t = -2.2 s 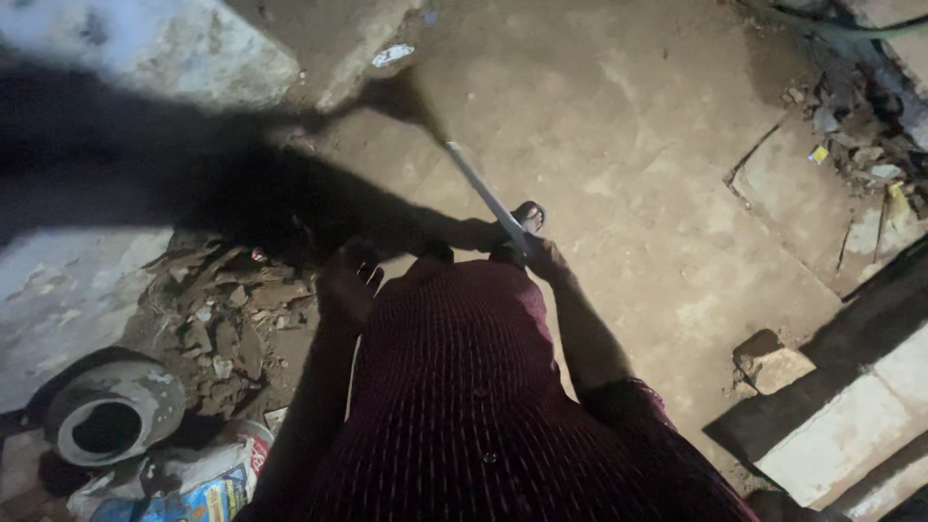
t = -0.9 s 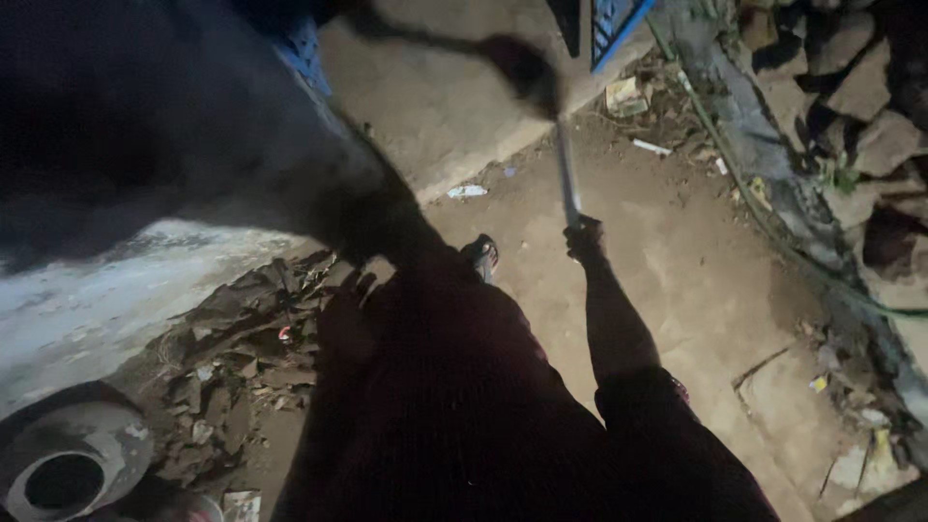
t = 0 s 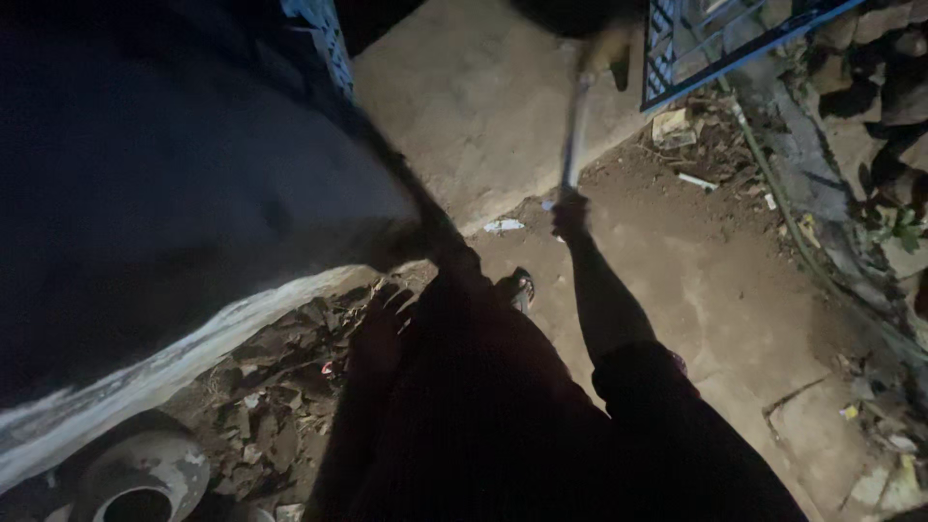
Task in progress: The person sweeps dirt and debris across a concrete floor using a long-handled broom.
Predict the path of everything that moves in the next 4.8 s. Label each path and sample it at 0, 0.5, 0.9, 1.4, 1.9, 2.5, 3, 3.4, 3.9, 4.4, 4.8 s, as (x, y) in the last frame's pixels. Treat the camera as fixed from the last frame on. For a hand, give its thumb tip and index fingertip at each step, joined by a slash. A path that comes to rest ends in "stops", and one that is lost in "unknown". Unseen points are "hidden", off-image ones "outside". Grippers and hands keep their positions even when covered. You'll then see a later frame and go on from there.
grass broom with pale handle: (581, 96) (654, 39) (532, 82) (526, 133) (537, 132) (588, 152) (548, 137) (483, 173) (488, 181) (505, 131) (408, 206)
left hand: (374, 296)/(398, 279) (421, 310)/(415, 288) (432, 284)/(428, 266) (433, 290)/(431, 266) (406, 270)/(425, 256) (423, 314)/(416, 297) (360, 295)/(377, 276) (356, 298)/(375, 276) (393, 298)/(386, 274) (350, 258)/(360, 238) (374, 242)/(368, 217)
right hand: (545, 210)/(546, 202) (588, 153)/(590, 142) (596, 159)/(597, 153) (582, 236)/(583, 207) (569, 222)/(571, 190) (550, 240)/(563, 232) (571, 252)/(573, 232) (550, 267)/(549, 244) (512, 274)/(512, 257) (533, 251)/(540, 226) (467, 274)/(463, 252)

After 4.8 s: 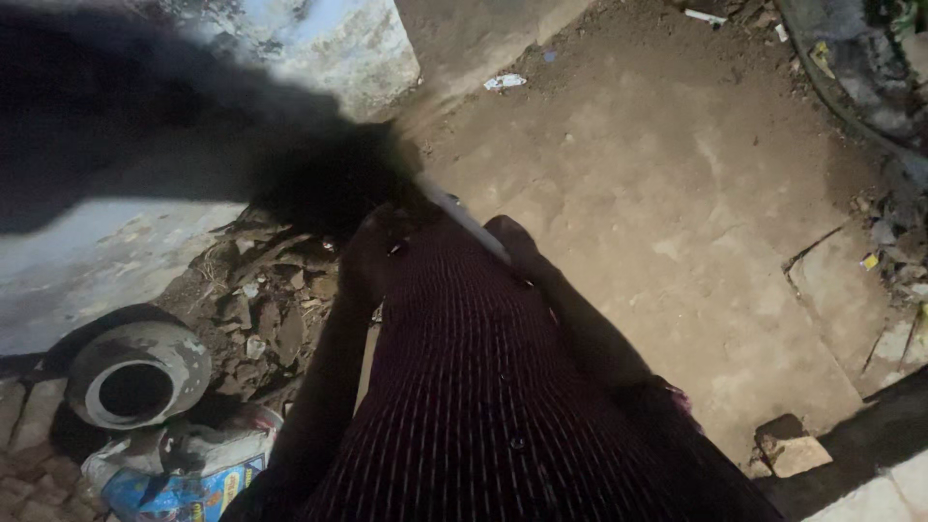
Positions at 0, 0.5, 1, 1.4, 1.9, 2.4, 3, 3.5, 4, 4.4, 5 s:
grass broom with pale handle: (434, 193) (466, 192) (743, 340) (753, 468) outside (726, 503) outside outside outside outside outside
left hand: (408, 240)/(400, 214) (413, 200)/(437, 191) (599, 283)/(609, 286) (674, 368)/(677, 374) (749, 401)/(743, 408) (780, 440)/(761, 441) (797, 457)/(782, 458) (789, 454)/(777, 454) (823, 482)/(804, 477) (852, 516)/(831, 511) outside/(843, 516)
right hand: (496, 259)/(490, 236) (572, 327)/(564, 293) (608, 473)/(628, 465) outside outside (533, 488)/(525, 488) (544, 512)/(530, 508) (565, 501)/(553, 502) (561, 519)/outside outside outside

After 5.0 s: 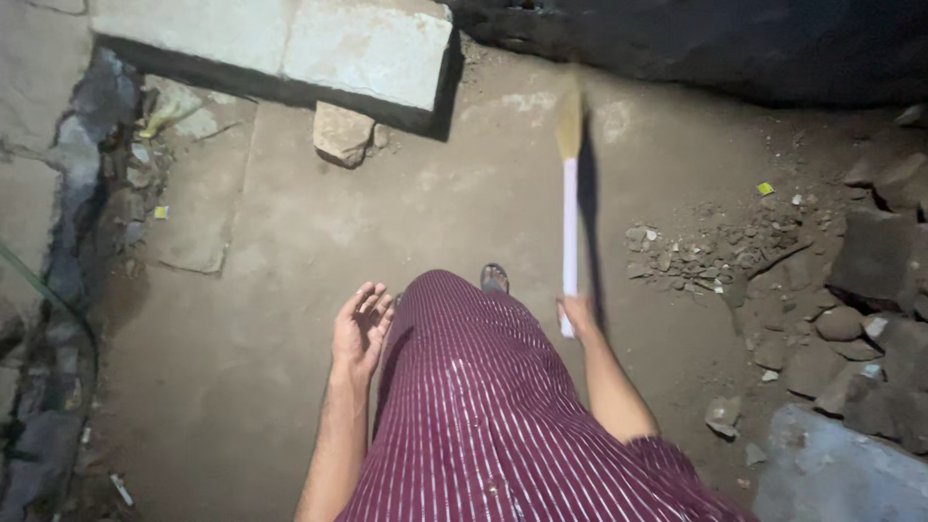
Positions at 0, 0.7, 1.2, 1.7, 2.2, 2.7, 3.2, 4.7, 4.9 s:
grass broom with pale handle: (570, 177) (478, 130) (441, 145) (351, 249) (349, 282) (354, 265) (418, 238) (480, 220) (477, 216)
left hand: (359, 293)/(370, 286) (340, 351)/(351, 340) (335, 353)/(346, 344) (333, 287)/(340, 280) (361, 285)/(362, 288) (390, 266)/(393, 265) (454, 250)/(461, 249) (377, 328)/(379, 324) (372, 327)/(375, 325)
right hand: (554, 293)/(556, 301) (515, 253)/(520, 257) (524, 257)/(529, 248) (535, 293)/(536, 279) (532, 298)/(527, 289) (540, 323)/(539, 306) (467, 276)/(439, 235) (505, 257)/(492, 252) (501, 255)/(487, 249)

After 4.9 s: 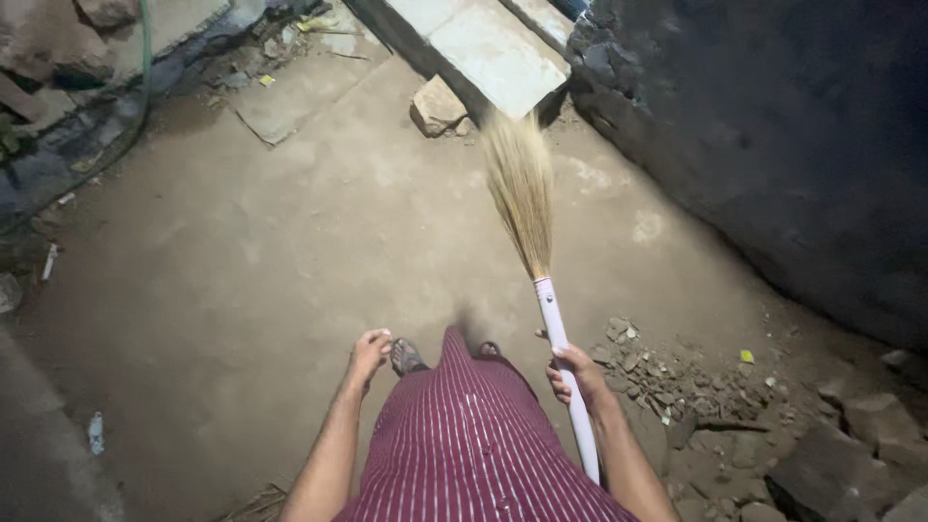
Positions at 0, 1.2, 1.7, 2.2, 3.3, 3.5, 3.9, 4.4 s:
grass broom with pale handle: (548, 297) (487, 271) (452, 255) (381, 251) (548, 159) (536, 169) (504, 149) (429, 125)
left hand: (387, 331)/(388, 328) (371, 270)/(382, 267) (444, 278)/(443, 276) (414, 263)/(414, 266) (357, 265)/(366, 258) (355, 273)/(365, 266) (325, 256)/(336, 248) (315, 247)/(327, 240)
right hand: (552, 347)/(538, 331) (494, 317)/(507, 286) (476, 309)/(486, 276) (461, 338)/(478, 283) (544, 317)/(552, 308) (538, 300)/(541, 295) (530, 296)/(543, 268) (498, 260)/(504, 229)

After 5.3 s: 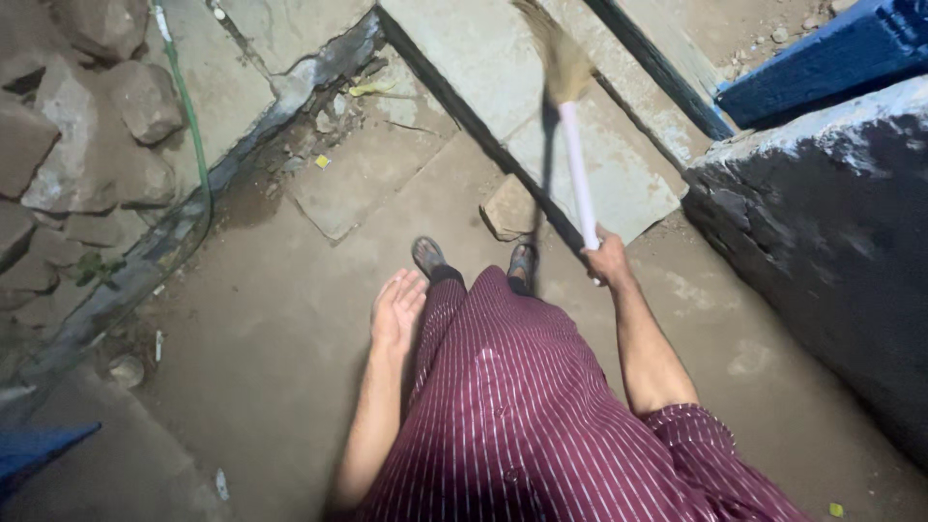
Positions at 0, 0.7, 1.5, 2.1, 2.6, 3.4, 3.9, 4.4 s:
grass broom with pale handle: (570, 120) (501, 38) (611, 253) (608, 315) (610, 291) (509, 265) (623, 486) (563, 365)
left hand: (396, 282)/(404, 271) (340, 202)/(352, 199) (425, 192)/(433, 194) (467, 223)/(471, 224) (469, 225)/(472, 225) (495, 238)/(495, 237) (495, 264)/(492, 262) (573, 342)/(568, 340)
right hand: (582, 249)/(589, 221) (503, 179)/(514, 156) (533, 338)/(536, 334) (511, 376)/(521, 371) (529, 398)/(550, 389) (503, 380)/(512, 358) (554, 461)/(553, 462) (504, 443)/(513, 433)

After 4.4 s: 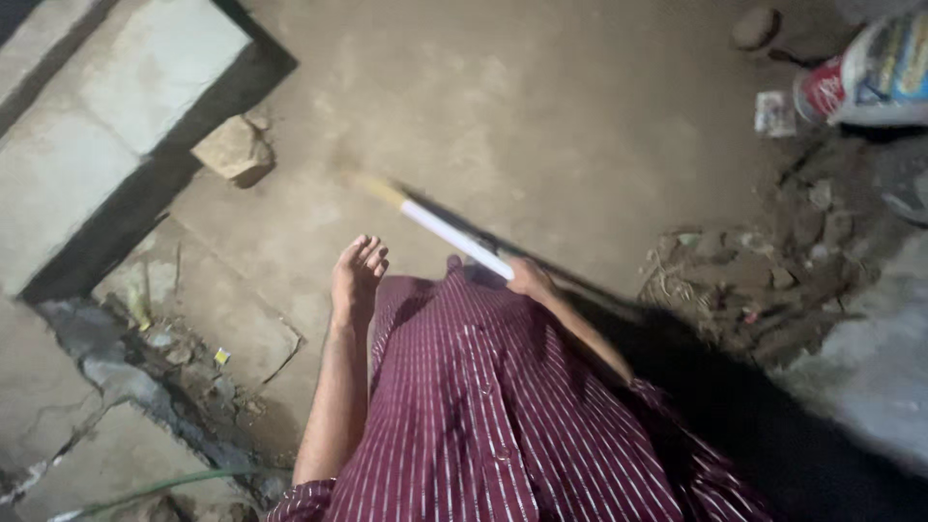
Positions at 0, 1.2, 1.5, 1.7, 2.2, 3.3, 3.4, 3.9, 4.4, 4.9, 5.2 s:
grass broom with pale handle: (419, 215) (485, 164) (645, 113) (740, 96) (518, 157) (713, 149) (755, 140) (553, 191) (749, 154) (651, 192) (774, 156)
left hand: (355, 250)/(366, 241) (447, 163)/(460, 161) (428, 156)/(440, 152) (430, 164)/(440, 161) (456, 169)/(467, 166) (407, 217)/(419, 212) (411, 215)/(421, 211) (455, 190)/(465, 184) (492, 159)/(520, 151) (509, 153)/(538, 146) (477, 165)/(503, 155)
right hand: (507, 282)/(498, 268) (542, 267)/(542, 257) (624, 223)/(619, 225) (654, 217)/(648, 223) (585, 253)/(590, 251) (664, 263)/(666, 255) (676, 269)/(682, 258) (626, 293)/(629, 280) (675, 292)/(684, 279) (669, 305)/(676, 291) (693, 294)/(704, 282)

